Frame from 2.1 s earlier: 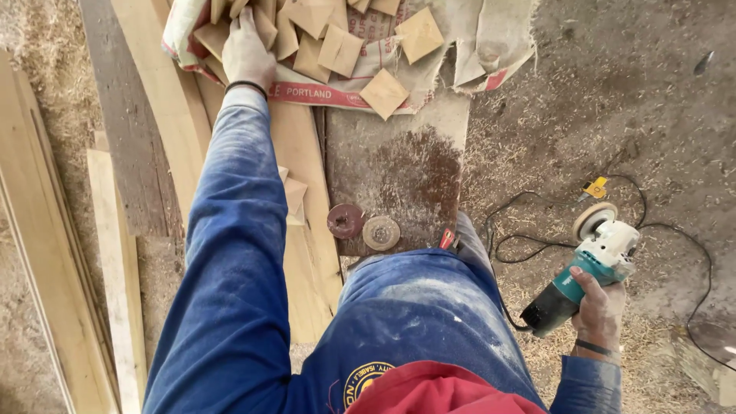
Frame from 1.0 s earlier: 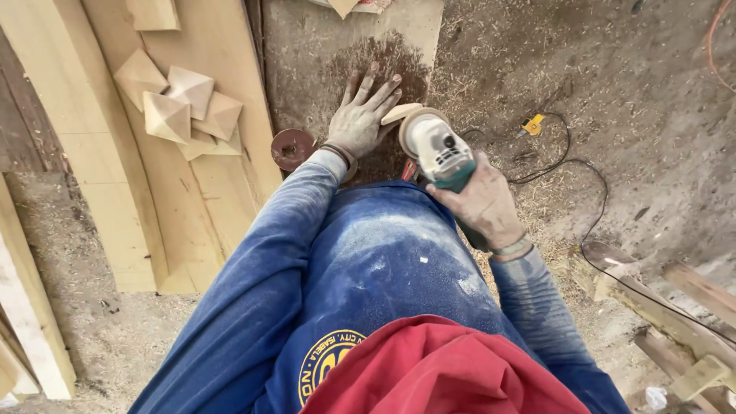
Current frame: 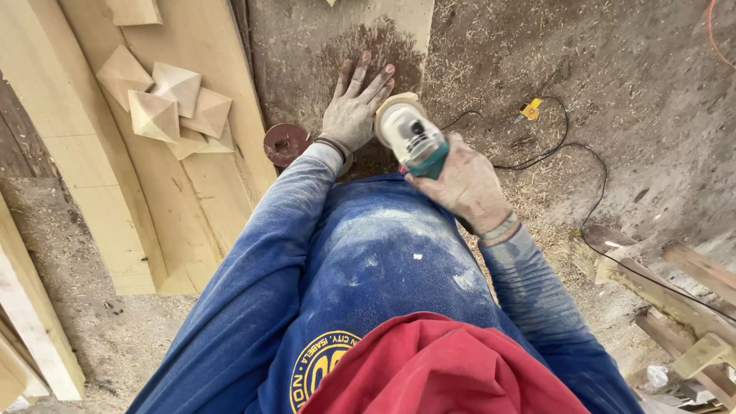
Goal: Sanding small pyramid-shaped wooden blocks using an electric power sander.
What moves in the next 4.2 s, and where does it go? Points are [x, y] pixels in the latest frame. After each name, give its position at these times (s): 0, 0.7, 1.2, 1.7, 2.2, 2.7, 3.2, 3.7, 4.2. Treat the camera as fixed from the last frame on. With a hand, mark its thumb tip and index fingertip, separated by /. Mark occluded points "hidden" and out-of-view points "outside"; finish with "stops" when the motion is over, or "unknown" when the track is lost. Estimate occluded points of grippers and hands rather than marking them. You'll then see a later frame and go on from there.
teal and white electric sander: [421, 149] [451, 141] [421, 154] [489, 142] [471, 147] [411, 150] [451, 133] [435, 138] [493, 136]
right hand: [409, 179]/[443, 152] [433, 172]/[472, 148] [412, 183]/[448, 156] [462, 166]/[486, 140] [448, 174]/[480, 146] [402, 181]/[437, 149] [430, 165]/[469, 142] [420, 170]/[458, 145] [468, 158]/[497, 136]

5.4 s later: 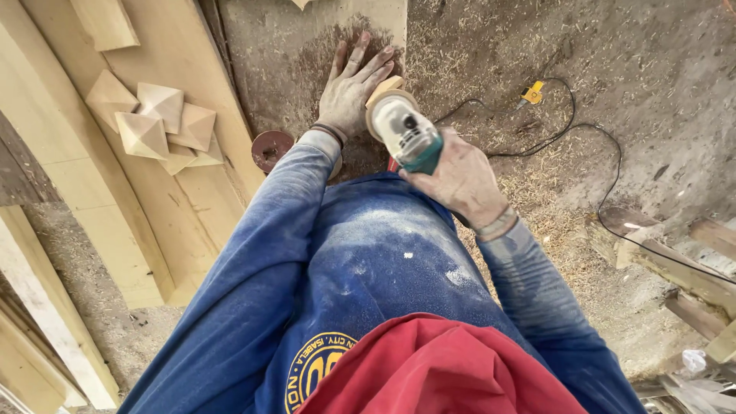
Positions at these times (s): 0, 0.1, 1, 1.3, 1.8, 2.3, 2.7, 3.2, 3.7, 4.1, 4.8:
teal and white electric sander: [414, 143] [406, 140] [425, 134] [447, 124] [443, 119] [481, 129] [466, 135] [405, 147] [464, 127] [495, 149] [480, 155]
pyramid-shaped wooden block: [386, 86] [389, 85] [386, 89] [387, 92] [384, 91] [383, 93] [381, 101] [389, 94] [381, 100] [356, 133] [322, 72]
left hand: [390, 105]/[391, 62] [389, 105]/[390, 61] [385, 102]/[391, 63] [385, 101]/[392, 62] [386, 96]/[391, 62] [374, 103]/[375, 79] [385, 112]/[384, 80] [383, 114]/[383, 73] [379, 107]/[381, 75] [350, 139]/[380, 136] [314, 86]/[299, 42]
right hand: [404, 173]/[440, 146] [394, 174]/[433, 144] [411, 166]/[452, 138] [424, 156]/[462, 131] [425, 152]/[467, 126] [454, 153]/[484, 132] [441, 161]/[474, 137] [399, 180]/[434, 149] [441, 158]/[471, 135] [473, 162]/[488, 145] [461, 165]/[479, 151]

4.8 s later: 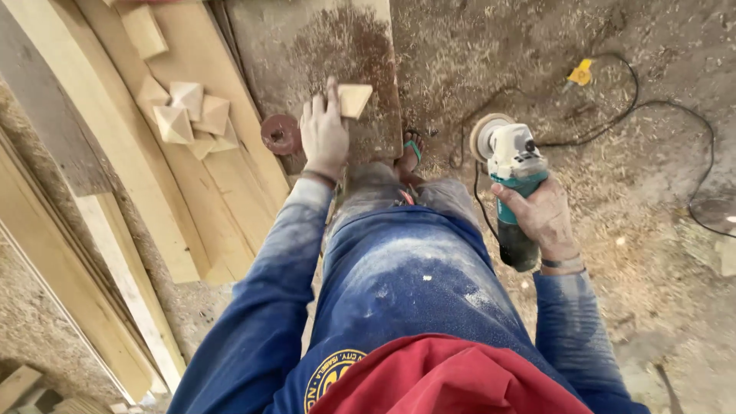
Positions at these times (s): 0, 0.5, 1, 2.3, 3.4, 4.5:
teal and white electric sander: [517, 176] [501, 176] [472, 148] [451, 139] [466, 140] [460, 140]
pyramid-shaped wooden block: [353, 100] [384, 95] [407, 106] stops
left hand: [346, 113]/[329, 75] [373, 119]/[360, 75] [396, 128]/[388, 85] [397, 128]/[395, 82] [390, 123]/[404, 80] [390, 121]/[404, 79]
right hand: [495, 187]/[517, 171] [477, 190]/[496, 170] [455, 171]/[480, 146] [440, 166]/[473, 142] [447, 165]/[474, 144] [448, 168]/[473, 148]

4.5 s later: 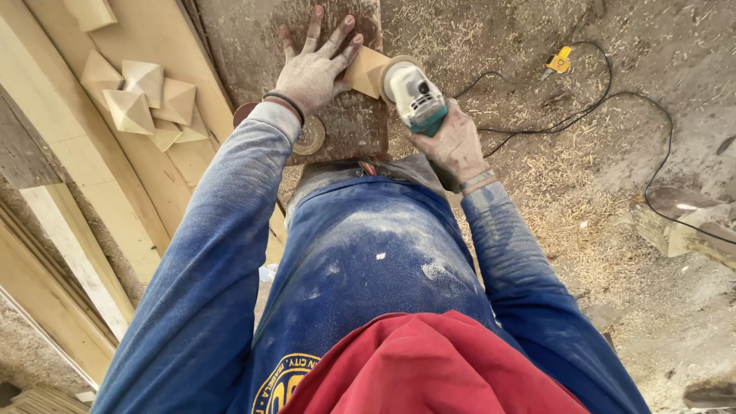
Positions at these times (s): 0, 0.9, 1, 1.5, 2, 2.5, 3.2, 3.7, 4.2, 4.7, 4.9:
teal and white electric sander: [421, 105] [447, 112] [447, 112] [411, 95] [413, 88] [412, 101] [416, 100] [420, 106] [446, 112] [415, 108] [420, 114]
left hand: [349, 85]/[361, 36] [362, 90]/[346, 46] [359, 88]/[357, 40] [351, 89]/[356, 33] stops
right hand: [408, 134]/[435, 113] [426, 134]/[452, 109] [426, 134]/[452, 111] [398, 124]/[429, 105] [399, 120]/[427, 100] [399, 128]/[425, 104] [399, 127]/[427, 107] [406, 135]/[433, 111] [424, 134]/[451, 113] [403, 134]/[430, 111] [403, 139]/[430, 114]

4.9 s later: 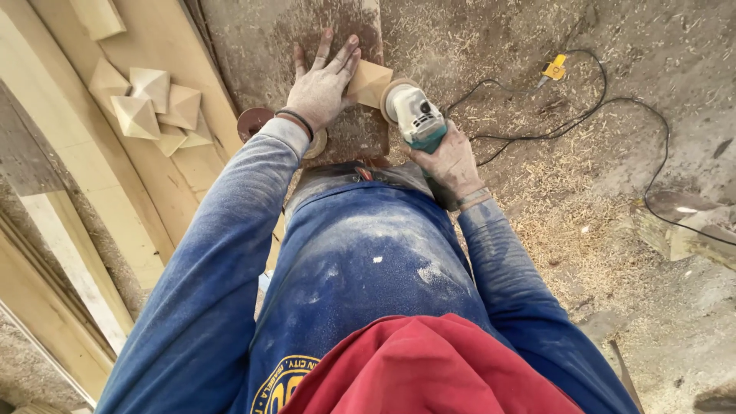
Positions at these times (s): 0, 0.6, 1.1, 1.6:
teal and white electric sander: [422, 124] [429, 126] [424, 117] [456, 121]
left hand: [355, 99]/[357, 46] [357, 100]/[360, 48] [355, 100]/[359, 47] [366, 102]/[347, 57]
right hand: [404, 148]/[431, 124] [411, 152]/[439, 131] [410, 142]/[436, 119] [432, 141]/[459, 125]

